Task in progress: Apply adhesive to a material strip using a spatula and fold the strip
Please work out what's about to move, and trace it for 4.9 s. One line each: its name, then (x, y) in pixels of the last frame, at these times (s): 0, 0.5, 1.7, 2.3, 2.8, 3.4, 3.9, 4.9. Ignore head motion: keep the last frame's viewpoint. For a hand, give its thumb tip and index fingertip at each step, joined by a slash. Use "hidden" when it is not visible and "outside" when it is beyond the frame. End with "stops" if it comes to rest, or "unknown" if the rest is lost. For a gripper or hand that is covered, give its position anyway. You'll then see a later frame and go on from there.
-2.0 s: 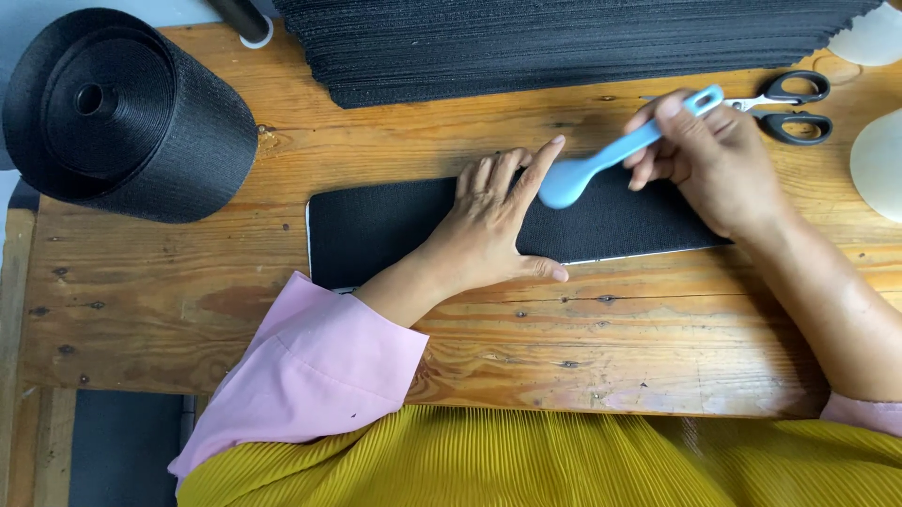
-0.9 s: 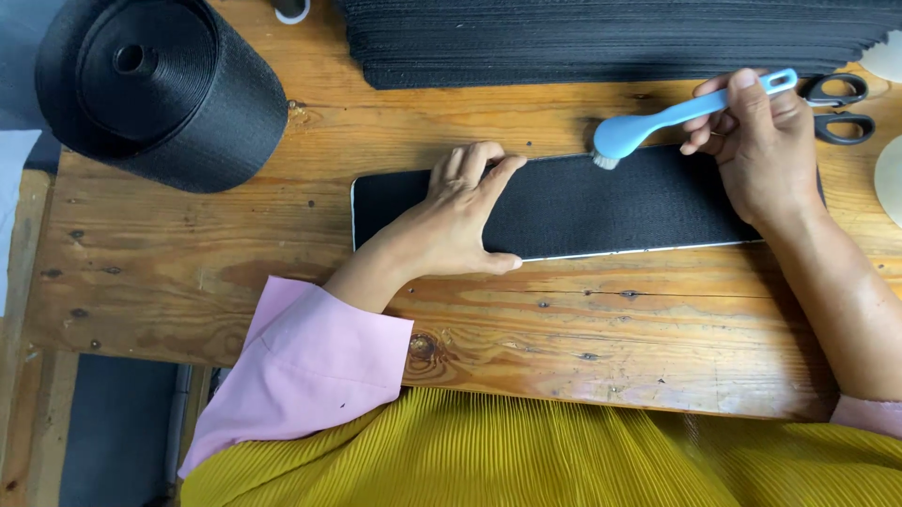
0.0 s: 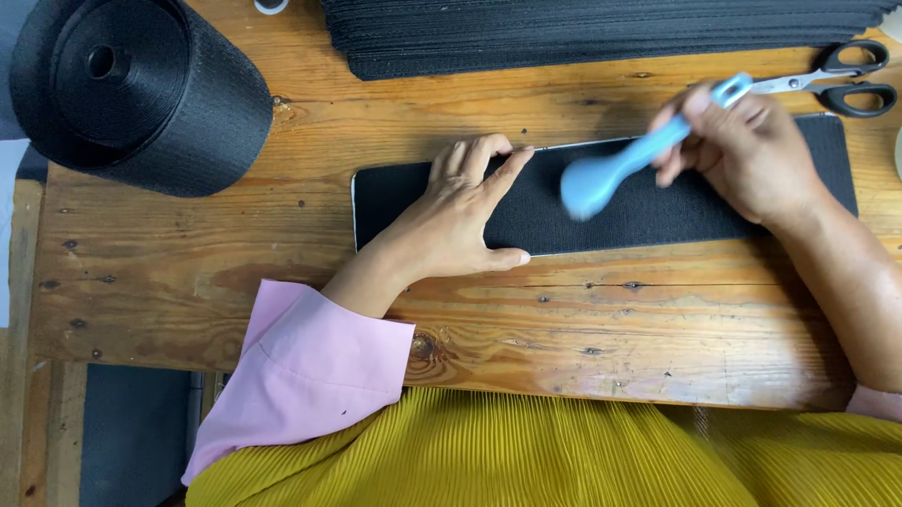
light blue brush: (645, 149) (641, 144) (614, 172) (627, 137) (623, 153) (613, 192) (624, 142) (644, 124)
black fabric strip: (606, 211) (611, 204) (609, 207) (607, 197) (607, 199) (611, 211) (614, 194) (644, 192)
white printed backing card: (592, 142) (598, 142) (593, 144) (358, 207) (602, 145) (598, 143) (360, 208) (544, 251)
left hand: (521, 259)/(530, 153) (523, 259)/(535, 152) (526, 261)/(535, 153) (527, 263)/(533, 153) (527, 263)/(529, 160) (530, 264)/(535, 128) (531, 262)/(538, 130) (496, 262)/(521, 139)
right hand: (690, 101)/(657, 129) (689, 99)/(650, 124) (651, 141)/(621, 155) (677, 103)/(641, 119) (668, 120)/(636, 136) (641, 153)/(614, 175) (675, 108)/(637, 123) (691, 87)/(659, 106)

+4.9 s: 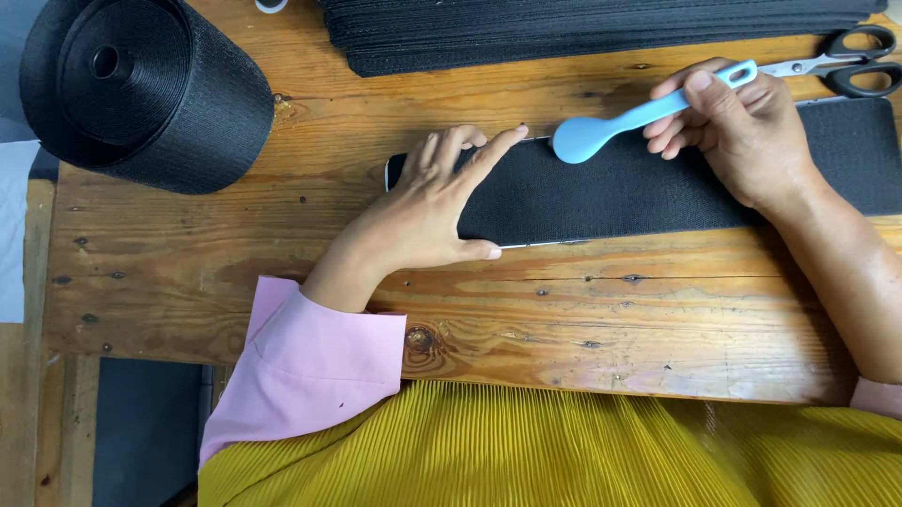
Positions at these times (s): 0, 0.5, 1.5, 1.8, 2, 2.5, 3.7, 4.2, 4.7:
light blue brush: (643, 114) (619, 159) (615, 129) (610, 187) (599, 174) (581, 182) (590, 127) (609, 112) (587, 135)
black fabric strip: (643, 183) (629, 193) (642, 188) (660, 208) (658, 205) (649, 208) (643, 185) (640, 185) (645, 191)
white printed backing card: (543, 244) (591, 131) (566, 138) (579, 135) (576, 137) (568, 138) (528, 249) (593, 133) (530, 249)
right hand: (690, 75)/(658, 96) (663, 111)/(631, 137) (656, 83)/(623, 108) (624, 138)/(609, 166) (624, 132)/(601, 155) (608, 140)/(583, 163) (635, 88)/(606, 107) (657, 67)/(627, 88) (631, 95)/(600, 115)

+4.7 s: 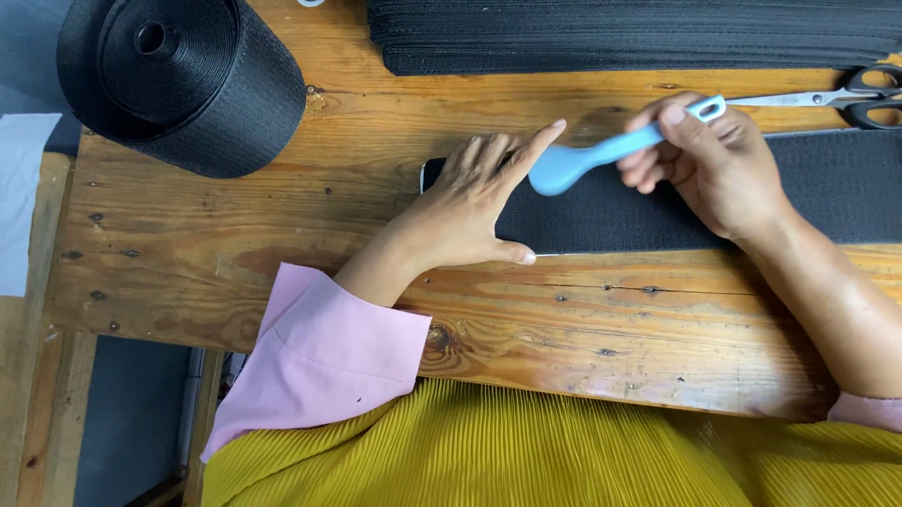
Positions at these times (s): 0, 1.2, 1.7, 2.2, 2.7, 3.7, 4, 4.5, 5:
light blue brush: (617, 148) (601, 187) (591, 144) (562, 201) (563, 197) (546, 177) (526, 164) (523, 164) (522, 183)
black fabric strip: (671, 206) (665, 216) (654, 211) (730, 188) (736, 191) (721, 194) (696, 197) stops
white printed backing card: (552, 255) (520, 256) (518, 257) (716, 142) (716, 142) (700, 144) (677, 150) stops
left hand: (529, 264)/(555, 129) (458, 266)/(470, 168) (459, 265)/(471, 168) (470, 272)/(470, 169) (470, 272)/(469, 144) (473, 275)/(465, 131) (475, 279)/(466, 133) (447, 264)/(444, 158) (448, 262)/(444, 165)
right hand: (665, 112)/(631, 129) (638, 144)/(610, 167) (637, 107)/(603, 125) (592, 163)/(569, 178) (595, 155)/(570, 174) (589, 144)/(557, 155) (562, 135)/(536, 144) (559, 135)/(534, 143) (555, 146)/(533, 161)

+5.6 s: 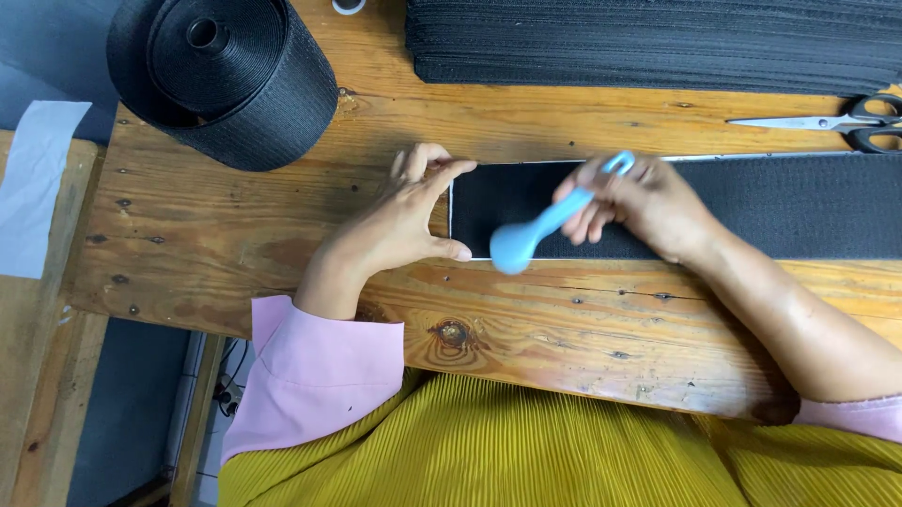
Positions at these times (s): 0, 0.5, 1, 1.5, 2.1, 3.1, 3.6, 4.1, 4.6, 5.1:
light blue brush: (555, 217) (557, 194) (525, 186) (565, 163) (583, 196) (617, 179) (662, 202) (671, 180) (715, 176) (708, 164)
black fabric strip: (719, 197) (716, 199) (697, 204) (738, 200) (654, 221) (649, 220) (622, 210) (632, 220) (602, 211) (595, 210)
white printed backing card: (691, 158) (692, 157) (682, 156) (717, 155) (552, 161) (622, 254) (588, 264) (632, 259) (610, 261) (607, 262)
left hand: (469, 260)/(467, 169) (471, 262)/(469, 168) (473, 267)/(474, 155) (470, 264)/(465, 171) (436, 263)/(445, 169) (528, 249)/(535, 153) (501, 254)/(531, 159) (498, 252)/(522, 158) (478, 249)/(504, 158) (473, 244)/(498, 157)
right hand: (580, 173)/(559, 195) (588, 155)/(567, 173) (561, 160)/(532, 170) (608, 123)/(577, 140) (606, 158)/(584, 181) (653, 150)/(627, 159) (689, 162)/(665, 181) (708, 150)/(677, 164) (770, 126)/(732, 145) (760, 120)/(728, 136)

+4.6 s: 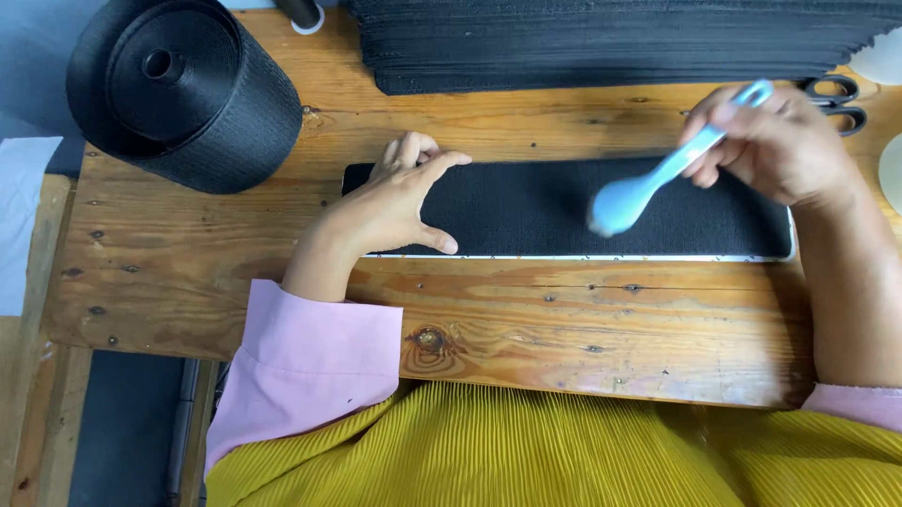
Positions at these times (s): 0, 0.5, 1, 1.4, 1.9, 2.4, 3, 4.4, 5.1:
light blue brush: (669, 166) (662, 155) (695, 156) (659, 150) (724, 142) (801, 91) (867, 142) (796, 179) outside
black fabric strip: (567, 208) (560, 207) (549, 206) (541, 199) (532, 198) (532, 195) (537, 185) (553, 180) (542, 172)
white printed backing card: (569, 258) (566, 257) (552, 257) (544, 246) (535, 247) (536, 244) (592, 238) stops
left hand: (450, 254)/(468, 163) (444, 250)/(462, 162) (430, 250)/(451, 160) (465, 240)/(470, 152) (454, 242)/(461, 154) (454, 240)/(460, 152) (455, 220)/(461, 139) (573, 261)/(595, 162) (576, 236)/(590, 169)
right hand: (716, 114)/(685, 135) (707, 109)/(680, 126) (741, 107)/(713, 120) (699, 112)/(668, 127) (766, 104)/(738, 122) (848, 39)/(819, 62) (704, 177)/(709, 110) (682, 241)/(683, 246) outside/(870, 131)

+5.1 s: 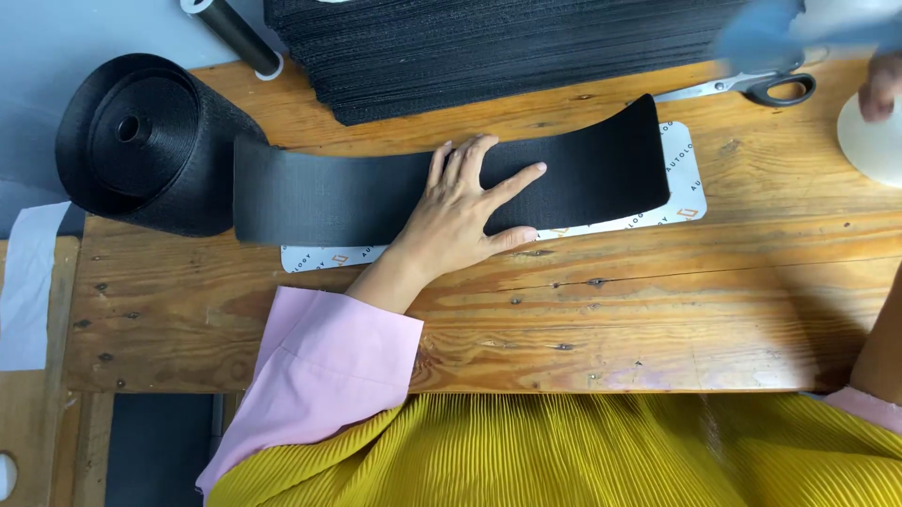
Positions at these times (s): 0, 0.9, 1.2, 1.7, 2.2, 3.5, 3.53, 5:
light blue brush: (832, 37) (650, 159) (641, 126) (698, 144) (703, 104) (674, 159) (669, 158) (622, 159)
black fabric strip: (493, 176) (430, 195) (430, 196) (430, 198) (430, 196) (429, 197) (428, 197) (440, 195)
left hand: (534, 234)/(539, 167) (536, 227)/(553, 177) (534, 226)/(553, 175) (535, 227)/(552, 177) (533, 227)/(552, 176) (532, 234)/(551, 178) (533, 234)/(551, 179) (544, 237)/(536, 147)
right hand: (833, 79)/(794, 96) (673, 101)/(658, 138) (681, 86)/(662, 104) (723, 86)/(715, 104) (751, 43)/(722, 75) (687, 112)/(675, 139) (685, 107)/(672, 131) (645, 134)/(633, 146)

